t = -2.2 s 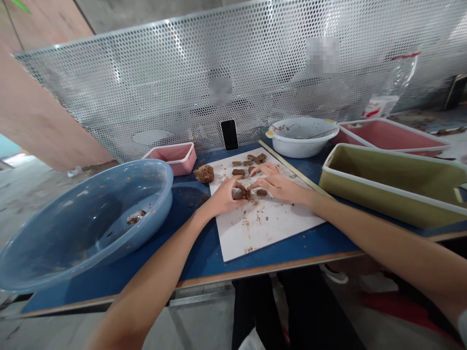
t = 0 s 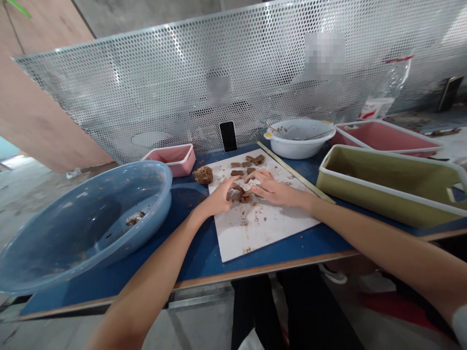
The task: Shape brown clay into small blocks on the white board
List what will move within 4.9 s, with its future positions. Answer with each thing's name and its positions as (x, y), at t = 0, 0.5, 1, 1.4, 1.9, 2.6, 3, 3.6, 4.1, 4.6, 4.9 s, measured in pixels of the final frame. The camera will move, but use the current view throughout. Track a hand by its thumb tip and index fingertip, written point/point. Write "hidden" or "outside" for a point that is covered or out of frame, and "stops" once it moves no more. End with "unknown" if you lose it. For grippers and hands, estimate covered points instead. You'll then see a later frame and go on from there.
right hand: (250, 190)/(251, 203) (249, 190)/(254, 203) (252, 188)/(250, 199) (252, 186)/(249, 199) (250, 189)/(249, 201) (335, 147)/(347, 160) (329, 147)/(328, 155) (256, 185)/(247, 195) (254, 187)/(247, 198) stops

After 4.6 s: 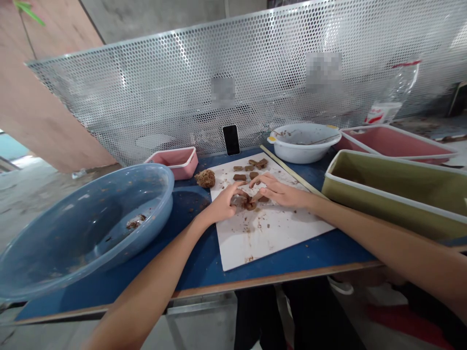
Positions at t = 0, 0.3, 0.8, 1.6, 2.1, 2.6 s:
left hand: (233, 209)/(247, 182) (232, 209)/(247, 182) (231, 201)/(241, 180) (227, 198)/(238, 178) stops
right hand: (258, 193)/(250, 204) (258, 193)/(251, 205) (253, 193)/(260, 199) (252, 206)/(259, 204) stops

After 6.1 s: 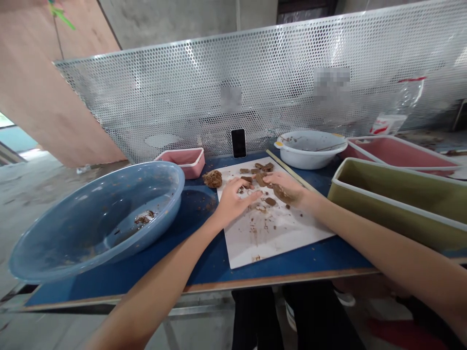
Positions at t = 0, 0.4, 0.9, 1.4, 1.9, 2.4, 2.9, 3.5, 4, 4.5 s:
rough brown clay piece: hidden (255, 183) (257, 182) (255, 185) (257, 186) (257, 192) (255, 199) stops
left hand: (262, 193)/(253, 190) (264, 194)/(257, 190) (261, 192)/(256, 192) (260, 192)/(255, 191) (258, 194)/(253, 190) (257, 199)/(252, 196) (256, 207)/(252, 202) stops

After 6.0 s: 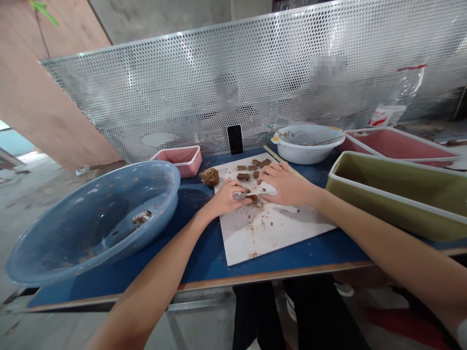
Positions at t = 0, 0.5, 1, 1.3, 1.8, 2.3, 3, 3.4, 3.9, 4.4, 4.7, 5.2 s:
small brown clay block: hidden (267, 191) (266, 188) (264, 192) (251, 188) stops
left hand: (253, 202)/(249, 196) (253, 204)/(249, 195) (255, 208)/(249, 197) (254, 207)/(249, 196) (253, 193)/(248, 193) (250, 190)/(246, 192) (252, 189)/(246, 190) (251, 188)/(247, 191) (253, 192)/(248, 187) (254, 197)/(249, 188) (254, 196)/(248, 189) (255, 205)/(249, 187)
right hand: (259, 198)/(258, 190) (263, 200)/(269, 197) (267, 199)/(266, 195) (264, 197)/(265, 195) (253, 192)/(255, 191) (251, 188)/(252, 189) (249, 191)/(253, 192) (250, 191)/(253, 192) (252, 188)/(254, 189) (251, 188)/(252, 192) (249, 187)/(252, 193) (251, 187)/(254, 189)

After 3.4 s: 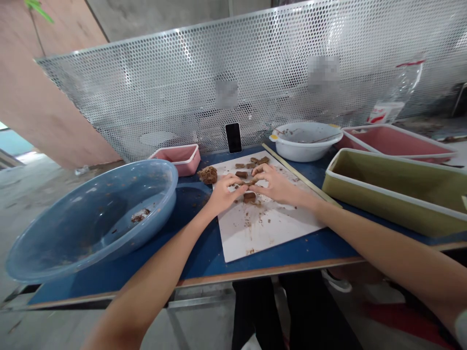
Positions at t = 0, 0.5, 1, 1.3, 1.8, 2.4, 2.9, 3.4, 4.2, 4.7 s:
left hand: (248, 185)/(245, 188) (250, 190)/(246, 185) (251, 195)/(246, 186) (252, 193)/(245, 187) (252, 202)/(247, 185) (252, 205)/(245, 196) (248, 192)/(245, 193) stops

